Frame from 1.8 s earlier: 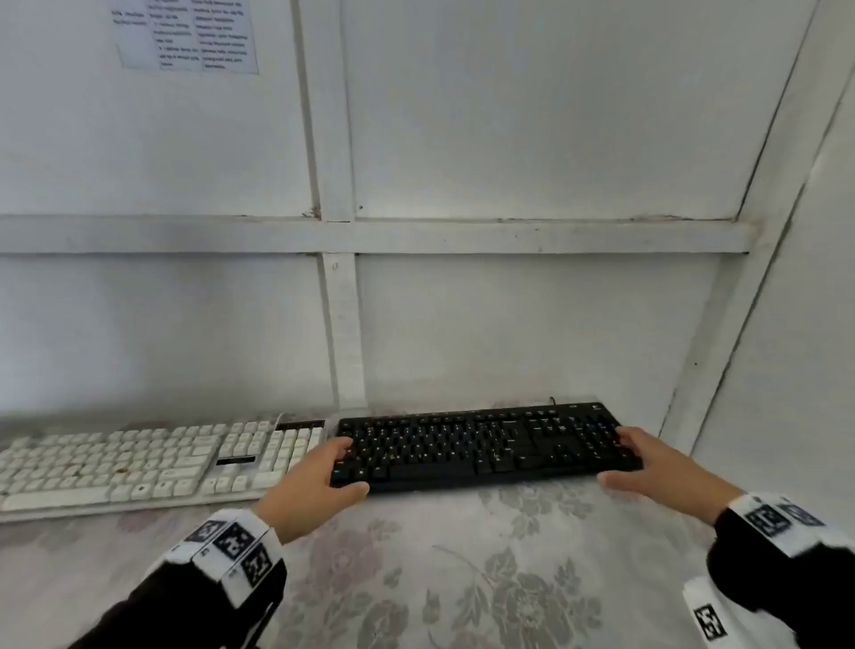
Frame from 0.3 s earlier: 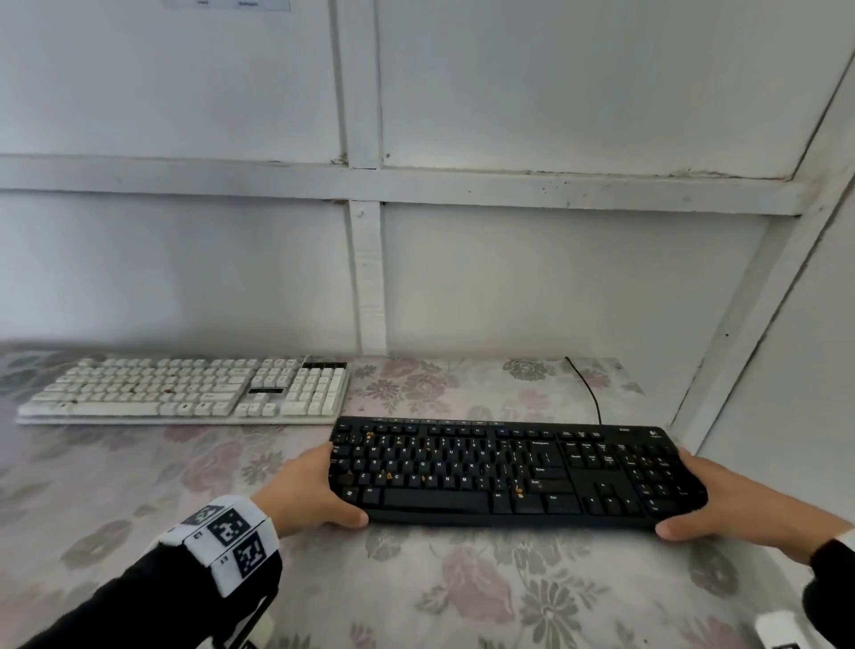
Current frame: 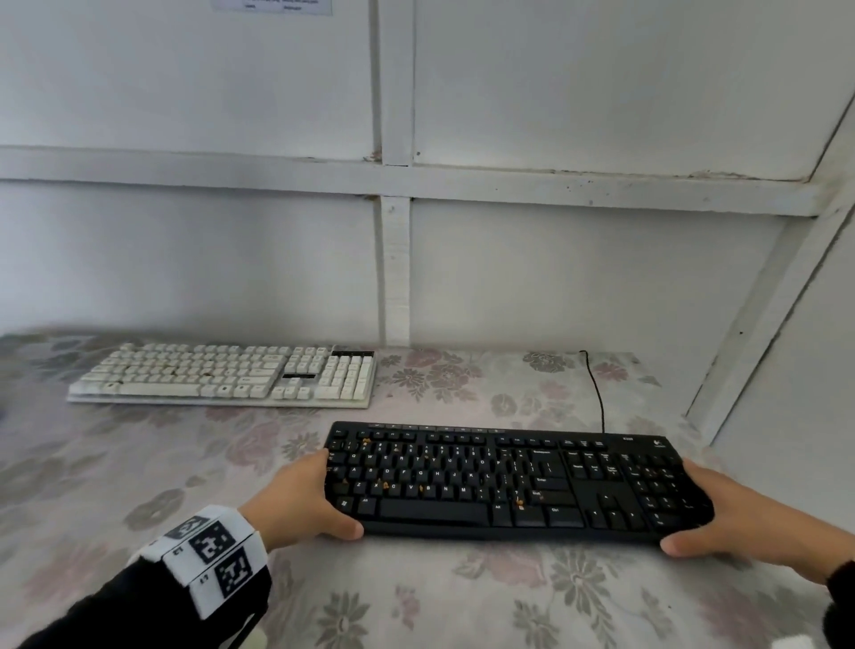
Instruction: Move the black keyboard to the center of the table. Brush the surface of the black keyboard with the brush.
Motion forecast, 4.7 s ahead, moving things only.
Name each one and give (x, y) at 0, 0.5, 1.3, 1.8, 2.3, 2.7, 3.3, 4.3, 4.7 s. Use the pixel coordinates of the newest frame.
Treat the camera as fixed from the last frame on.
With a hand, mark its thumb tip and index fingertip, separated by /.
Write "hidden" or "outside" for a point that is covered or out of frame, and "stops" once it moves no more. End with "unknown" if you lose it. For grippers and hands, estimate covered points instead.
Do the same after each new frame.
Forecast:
black keyboard: (510, 482) (373, 492) (310, 478) stops
green brush with yellow bristles: hidden outside outside outside outside outside outside outside (154, 370)
left hand: (362, 533)/(357, 467) (181, 567)/(203, 489) (116, 528)/(141, 459) (35, 497)/(39, 424) outside outside outside outside outside
right hand: (663, 550)/(649, 476) (504, 564)/(514, 472) (417, 539)/(451, 468) (261, 491)/(319, 423) outside outside outside outside (102, 340)/(80, 329)

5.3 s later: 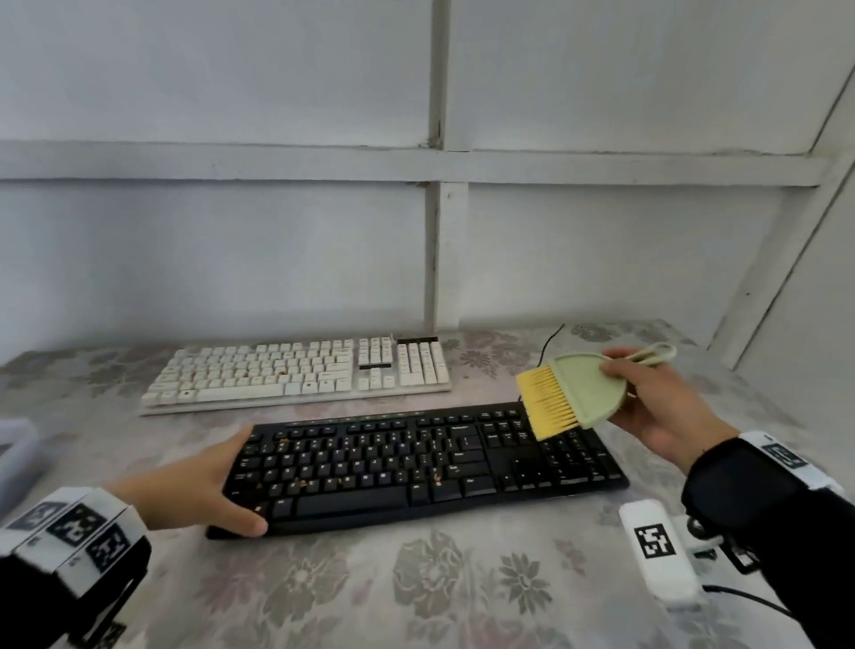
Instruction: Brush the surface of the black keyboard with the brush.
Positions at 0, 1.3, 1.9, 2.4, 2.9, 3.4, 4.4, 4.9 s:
green brush with yellow bristles: (580, 391) (612, 419) (622, 409) (659, 382) (641, 391) (656, 392) (658, 404) (663, 440)
left hand: (268, 530)/(264, 420) (245, 557)/(271, 451) (249, 552)/(262, 431) (254, 551)/(265, 411) (257, 550)/(262, 410) stops
right hand: (601, 366)/(602, 356) (633, 402)/(639, 398) (646, 391)/(646, 395) (689, 364)/(675, 339) (654, 362)/(646, 336) (675, 369)/(663, 341) (680, 380)/(657, 348) (676, 408)/(653, 386)

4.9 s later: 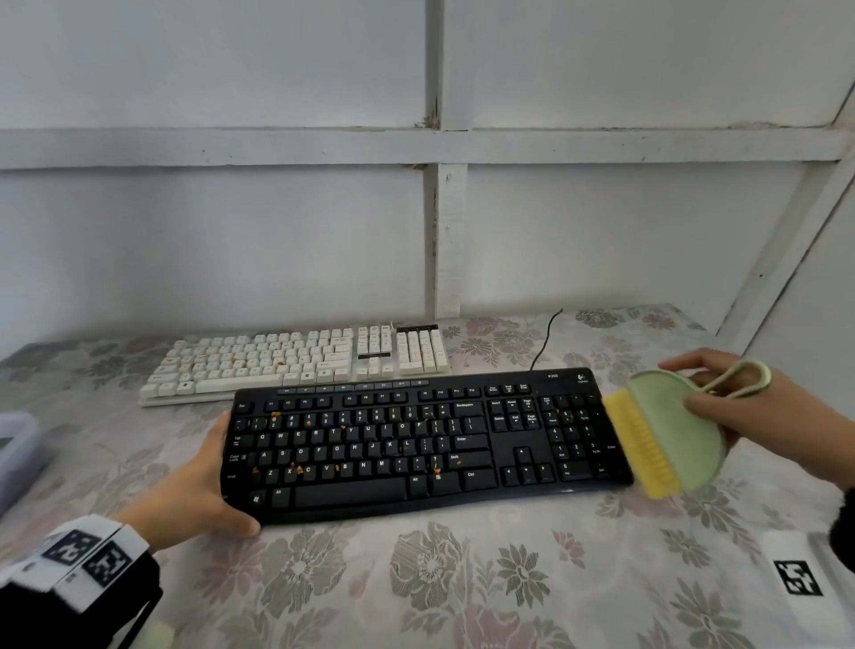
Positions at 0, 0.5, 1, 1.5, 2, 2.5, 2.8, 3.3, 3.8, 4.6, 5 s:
green brush with yellow bristles: (668, 431) (621, 367) (627, 395) (637, 420) (645, 444) (605, 425) (611, 388) (614, 413) (631, 442) (589, 383) (600, 413)
left hand: (260, 538)/(254, 400) (259, 535)/(251, 400) (258, 531)/(251, 404) (258, 535)/(255, 405) (259, 539)/(254, 408) (260, 533)/(245, 415) (260, 535)/(244, 413) (257, 534)/(244, 415) (257, 537)/(251, 432) stops
right hand: (681, 399)/(658, 376) (644, 351)/(624, 313) (636, 367)/(617, 341) (639, 385)/(624, 367) (643, 411)/(622, 389) (608, 400)/(590, 372) (622, 362)/(604, 334) (620, 382)/(599, 356) (629, 403)/(612, 388) (602, 356)/(581, 325) (610, 375)/(588, 356)

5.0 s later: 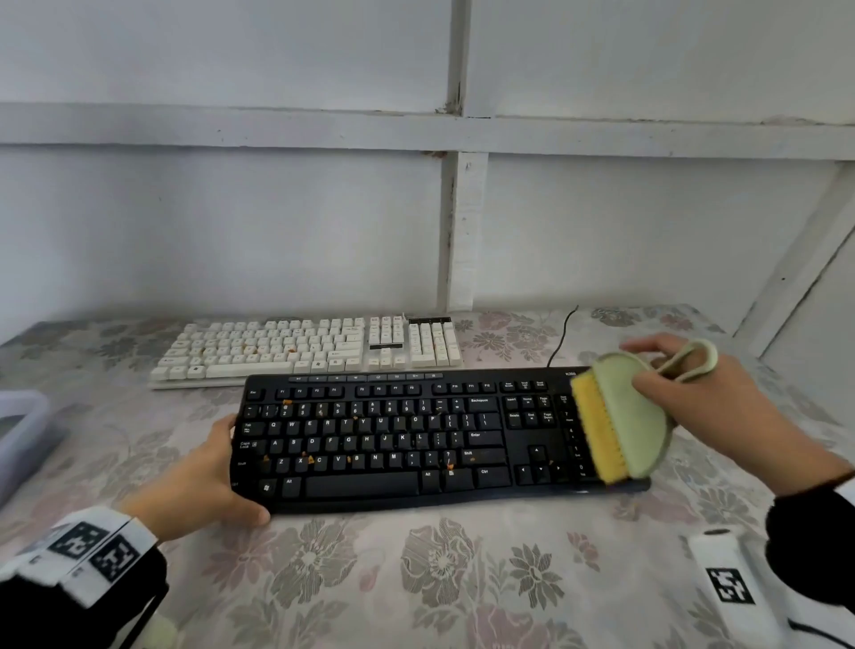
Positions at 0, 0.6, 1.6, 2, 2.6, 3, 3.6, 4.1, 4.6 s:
green brush with yellow bristles: (623, 415) (607, 394) (608, 459) (603, 469) (576, 447) (576, 391) (574, 429) (549, 388) (556, 393)
right hand: (635, 376)/(612, 356) (619, 355)/(598, 334) (606, 414)/(586, 399) (598, 442)/(581, 421) (581, 417)/(565, 400) (587, 359)/(574, 337) (578, 393)/(567, 377) (556, 353)/(546, 334) (568, 360)/(555, 338)

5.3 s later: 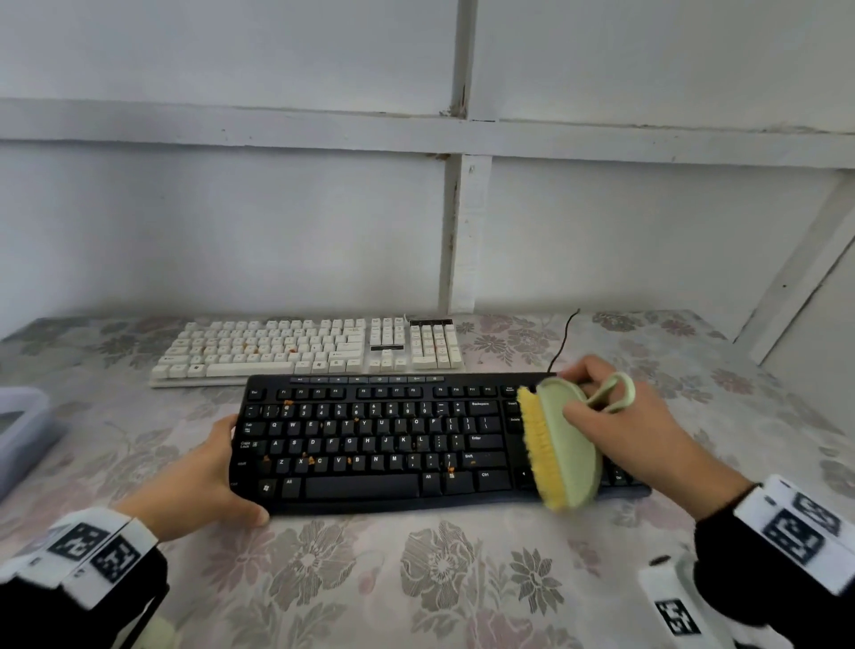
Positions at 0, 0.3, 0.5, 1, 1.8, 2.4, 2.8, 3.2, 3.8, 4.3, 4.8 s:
green brush with yellow bristles: (561, 442) (560, 423) (534, 398) (539, 396) (554, 479) (515, 481) (509, 414) (514, 426) (499, 415) (494, 473) (489, 467)
right hand: (566, 405)/(556, 393) (568, 380)/(555, 364) (541, 359)/(533, 344) (547, 361)/(537, 341) (554, 432)/(540, 420) (519, 435)/(510, 428) (517, 371)/(511, 357) (523, 377)/(514, 366) (506, 365)/(499, 357) (491, 421)/(484, 411) (487, 417)/(483, 411)

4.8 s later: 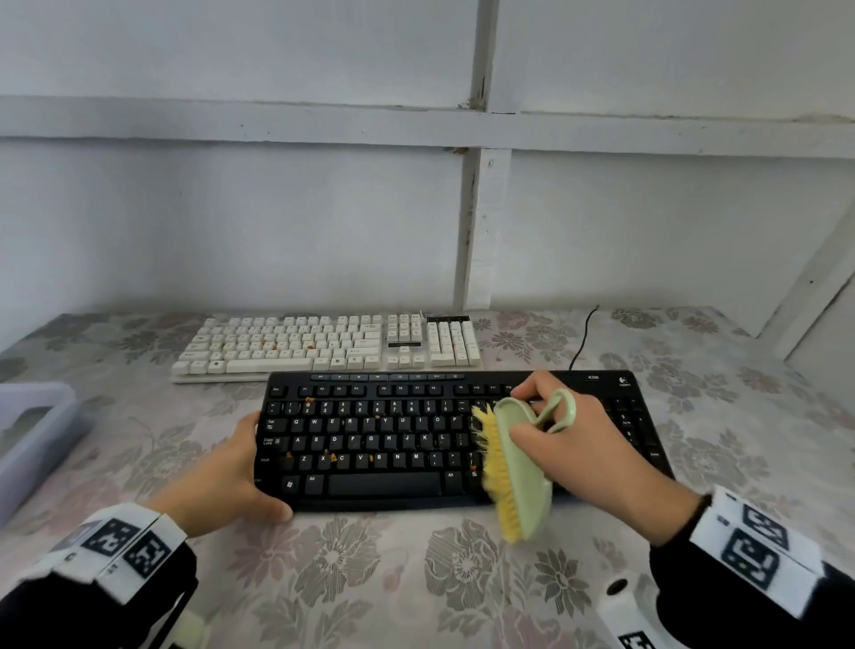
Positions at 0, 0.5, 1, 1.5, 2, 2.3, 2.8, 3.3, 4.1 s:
green brush with yellow bristles: (516, 467) (515, 472) (492, 415) (492, 399) (494, 398) (488, 481) (465, 419) (470, 392) (464, 487)
right hand: (513, 416)/(508, 410) (515, 424)/(507, 417) (499, 377)/(492, 358) (496, 362)/(490, 341) (500, 358)/(495, 338) (481, 431)/(478, 419) (466, 384)/(463, 365) (476, 358)/(470, 332) (460, 436)/(457, 424)

